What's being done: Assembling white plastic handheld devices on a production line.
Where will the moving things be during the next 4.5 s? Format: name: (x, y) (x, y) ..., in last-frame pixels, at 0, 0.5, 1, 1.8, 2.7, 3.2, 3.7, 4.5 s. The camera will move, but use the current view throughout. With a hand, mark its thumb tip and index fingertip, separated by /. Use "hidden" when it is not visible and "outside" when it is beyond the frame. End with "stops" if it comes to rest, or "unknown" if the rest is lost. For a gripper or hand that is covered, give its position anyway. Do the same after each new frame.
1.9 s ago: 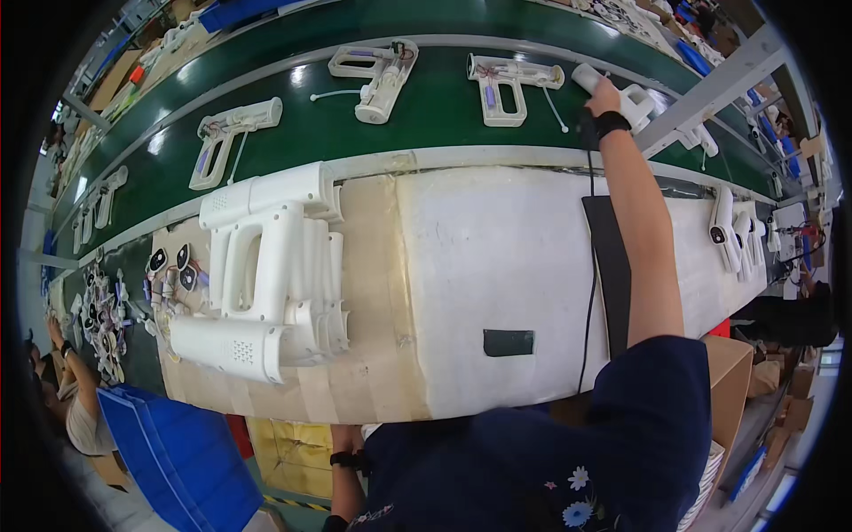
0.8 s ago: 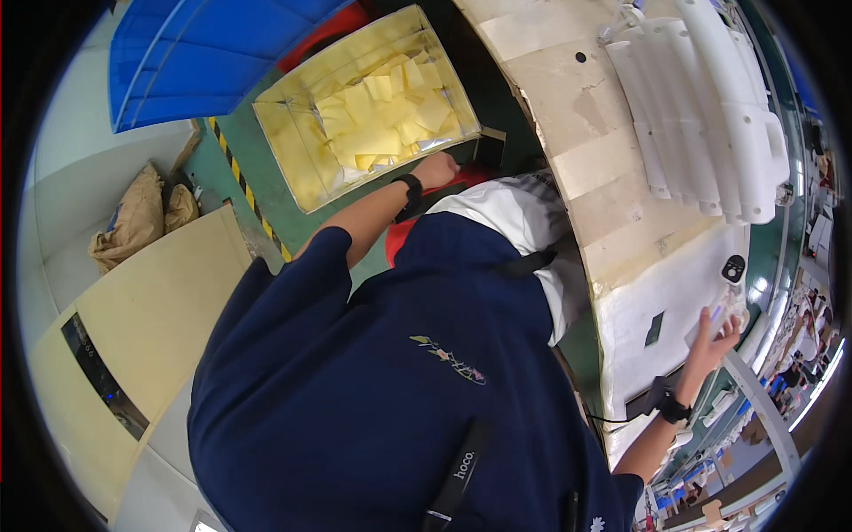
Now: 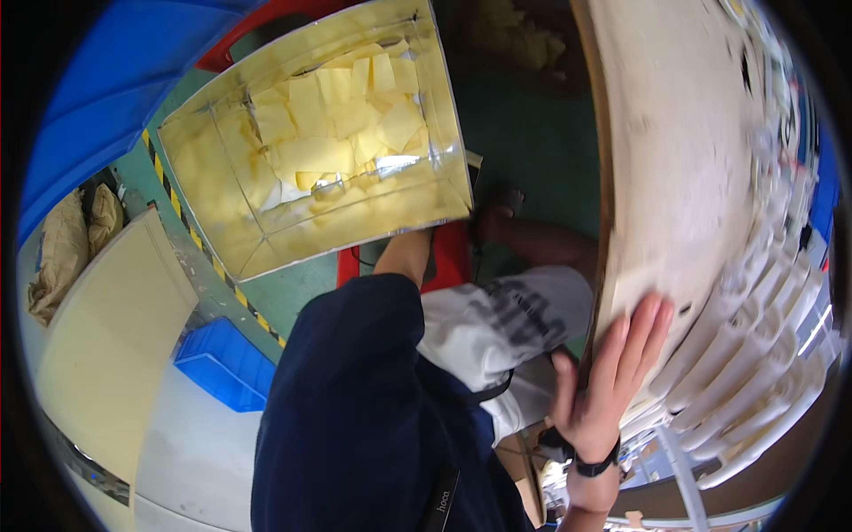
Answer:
black foam pad sheet on yellow backing: hidden hidden hidden (581, 518) (655, 458) (660, 427) (665, 429) (666, 430)
white device housing with motor and battery: hidden hidden hidden (743, 410) (727, 314) (739, 400) stops
small black foam pad: hidden hidden hidden hidden hidden hidden (709, 374) (727, 334)
left hand: (455, 166)/(441, 150) (614, 111)/(604, 84) (525, 221)/(530, 183) (584, 526)/(626, 493) (679, 447)/(685, 425) (696, 409)/(692, 397) stops
right hand: (561, 360)/(606, 311) (519, 374)/(536, 345) (507, 352)/(516, 301) (729, 407)/(730, 399) (704, 341)/(736, 318) (700, 412)/(709, 403) (708, 392)/(711, 380) (725, 350)/(736, 343)

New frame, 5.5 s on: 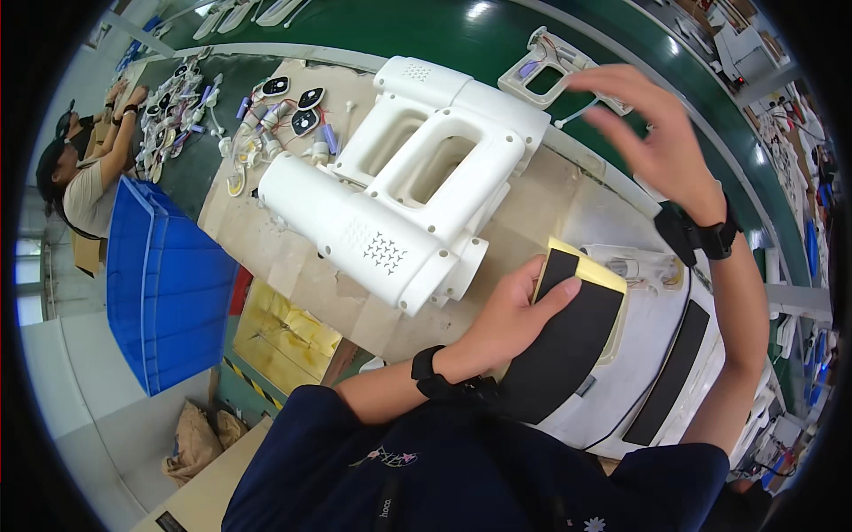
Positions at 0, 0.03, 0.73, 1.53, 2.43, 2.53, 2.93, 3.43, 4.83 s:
black foam pad sheet on yellow backing: (566, 332) (560, 334) (555, 374) (547, 329) (551, 325) (554, 327) (565, 329) (569, 330) (553, 318)
white device housing with motor and battery: (550, 64) (550, 64) (550, 64) (550, 64) (550, 64) (734, 199) (743, 198) (744, 206) (744, 206)
white plastic cover shell: (393, 213) (393, 213) (642, 334) (696, 169) (684, 173) (689, 173) (709, 170) (748, 203) (748, 203)
small black foam pad: hidden hidden hidden hidden hidden hidden hidden (636, 273) (693, 134)
left hand: (577, 284)/(581, 276) (574, 284)/(578, 277) (543, 285)/(577, 266) (534, 289)/(551, 286) (536, 288)/(550, 285) (538, 289)/(552, 287) (558, 290)/(563, 276) (593, 271)/(589, 272) (571, 285)/(564, 262)
right hand: (601, 128)/(580, 97) (570, 136)/(541, 104) (649, 342)/(661, 299) (713, 190)/(717, 156) (708, 160)/(709, 167) (717, 166)/(715, 159) (736, 165)/(740, 159) (608, 267)/(598, 246) (674, 154)/(674, 144)

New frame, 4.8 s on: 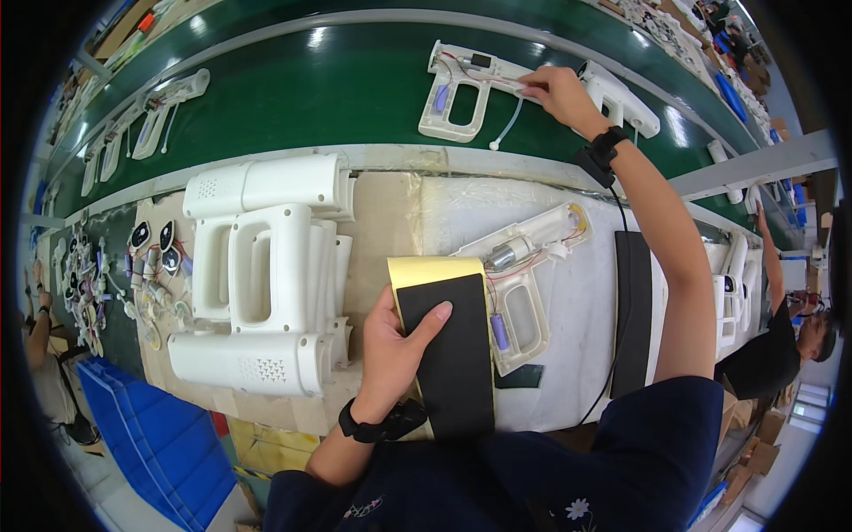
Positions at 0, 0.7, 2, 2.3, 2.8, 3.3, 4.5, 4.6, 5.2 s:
black foam pad sheet on yellow backing: (446, 346) (445, 350) (455, 351) (455, 350) (453, 366) (450, 377) (463, 361) stops
white device housing with motor and battery: (469, 82) (469, 82) (469, 82) (469, 82) (469, 82) (469, 82) (469, 82) (469, 82) (594, 110)
white plastic cover shell: (256, 330) (256, 330) (256, 330) (256, 330) (256, 330) (253, 371) (571, 95) (571, 95) (577, 99)
left hand: (447, 306)/(433, 283) (450, 306)/(438, 285) (459, 342)/(450, 308) (461, 344)/(451, 308) (460, 350)/(446, 310) (443, 352)/(441, 317) (436, 336)/(454, 319) (439, 336)/(456, 319) (430, 332)/(447, 317)
right hand: (525, 91)/(521, 80) (473, 279)/(450, 272) (530, 104)/(491, 95) (530, 110)/(490, 101) (469, 69)/(411, 36) (402, 331)/(335, 328) (589, 101)/(577, 66) (589, 101)/(577, 66) (582, 69)/(586, 78)

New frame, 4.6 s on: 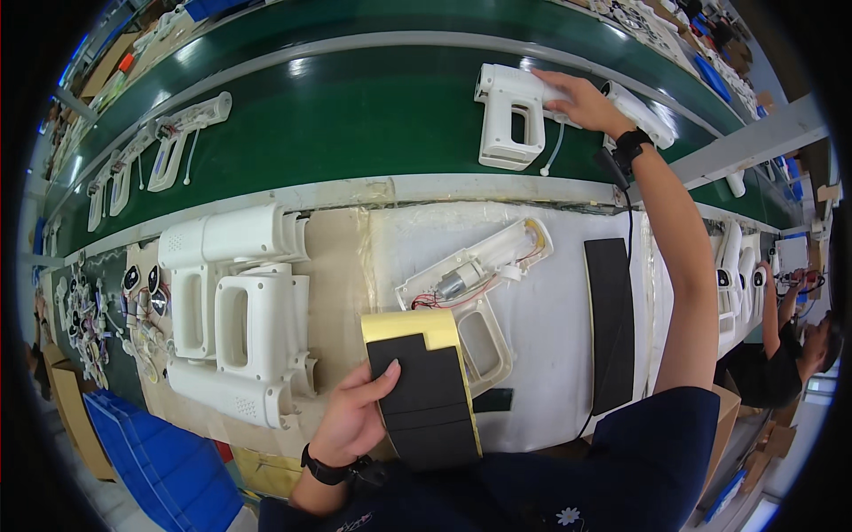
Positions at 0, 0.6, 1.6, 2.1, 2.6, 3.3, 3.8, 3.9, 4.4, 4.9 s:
black foam pad sheet on yellow backing: (421, 388) (414, 386) (398, 429) (400, 434) (415, 434) (419, 430) (416, 427) (418, 425) (428, 408) (430, 424)
white device housing with motor and battery: (473, 283) (473, 283) (467, 293) (469, 285) (467, 276) (466, 272) (441, 262) (431, 258) (432, 290) (432, 290)
white device housing with motor and battery: (516, 117) (532, 114) (611, 235) stops
white plastic cover shell: (520, 102) (534, 104) (615, 232) stops
left hand: (392, 366)/(413, 347) (383, 362)/(403, 346) (365, 435)/(374, 408) (369, 441)/(377, 416) (392, 439)/(400, 417) (398, 434)/(406, 411) (394, 432)/(402, 409) (397, 428)/(406, 406) (432, 408)/(424, 380) (438, 423)/(435, 396)
right hand: (551, 105)/(534, 69) (544, 71)/(552, 79) (500, 269)/(455, 223) (538, 253)/(528, 244) (528, 250)/(515, 244) (526, 249)/(510, 242) (511, 270)/(505, 258) (503, 274)/(499, 261) (453, 378)/(429, 357) (440, 398)/(425, 381)

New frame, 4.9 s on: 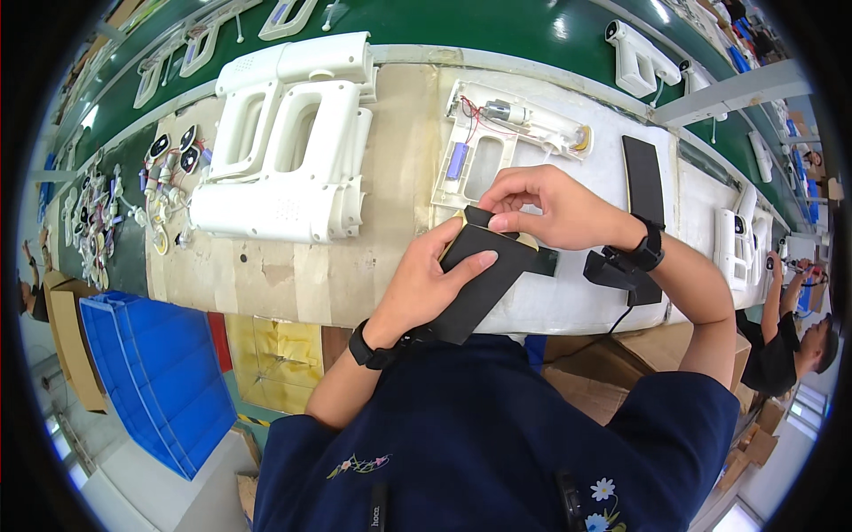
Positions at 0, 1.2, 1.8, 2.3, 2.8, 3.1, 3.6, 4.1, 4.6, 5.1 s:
black foam pad sheet on yellow backing: (477, 277) (451, 282) (421, 280) (403, 308) (446, 357) stops
white plastic cover shell: (273, 74) (273, 74) (273, 74) (273, 74) (273, 74) (273, 74) (265, 80) (328, 11) (510, 114) (498, 113)
small black foam pad: (479, 215) (509, 104) (509, 104) (509, 104) (509, 104) (509, 104) (509, 104) (509, 104) hidden hidden
left hand: (494, 257)/(491, 232) (453, 269)/(447, 238) (425, 258)/(396, 226) (477, 323)/(479, 282) (537, 210)/(544, 176) (549, 176)/(549, 135) (555, 171)/(552, 141) (549, 178)/(555, 139) (558, 187)/(559, 149) (559, 190)/(556, 159)
right hand: (499, 228)/(483, 214) (478, 168)/(461, 155) (551, 128)/(545, 112) (554, 148)/(552, 135) (554, 144)/(553, 131) (577, 135)/(565, 119) (300, 59)/(278, 41) outside (554, 125)/(533, 81) (542, 128)/(523, 87)

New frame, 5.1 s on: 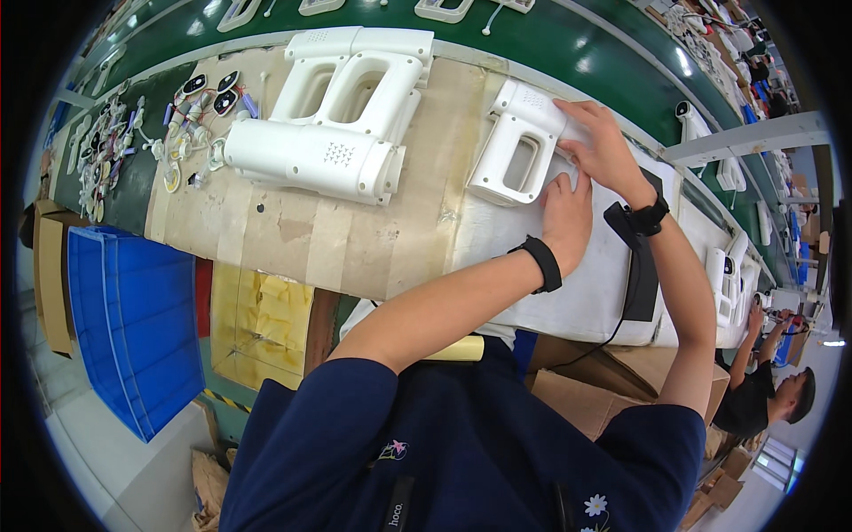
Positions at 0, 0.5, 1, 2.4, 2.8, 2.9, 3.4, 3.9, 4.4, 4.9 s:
black foam pad sheet on yellow backing: (457, 350) (457, 350) (457, 350) (457, 350) (440, 326) (452, 329) (502, 250) (508, 185) (512, 170) (503, 177)
white device housing with motor and battery: (524, 138) (523, 138) (518, 140) (602, 64) (596, 58) (603, 68) (644, 74) stops
white plastic cover shell: (530, 125) (523, 126) (517, 130) (605, 58) (598, 54) (605, 64) (647, 70) stops
small black foam pad: hidden hidden hidden hidden hidden hidden hidden hidden (535, 114) (547, 45)
left hand: (573, 203)/(574, 175) (591, 270)/(595, 232) (506, 164)/(475, 151) (448, 352)/(438, 315) (436, 351)/(429, 319) (438, 354)/(434, 331) (513, 209)/(517, 189) (502, 130)/(502, 131) (513, 123)/(508, 117) (500, 125)/(496, 120)
right hand: (569, 144)/(559, 105) (560, 124)/(547, 99) (553, 95)/(556, 115) (653, 82)/(644, 92) (672, 74)/(666, 67) (654, 70)/(641, 61) (552, 196)/(539, 175) (542, 83)/(531, 82) (538, 123)/(525, 110) (559, 41)/(557, 50)

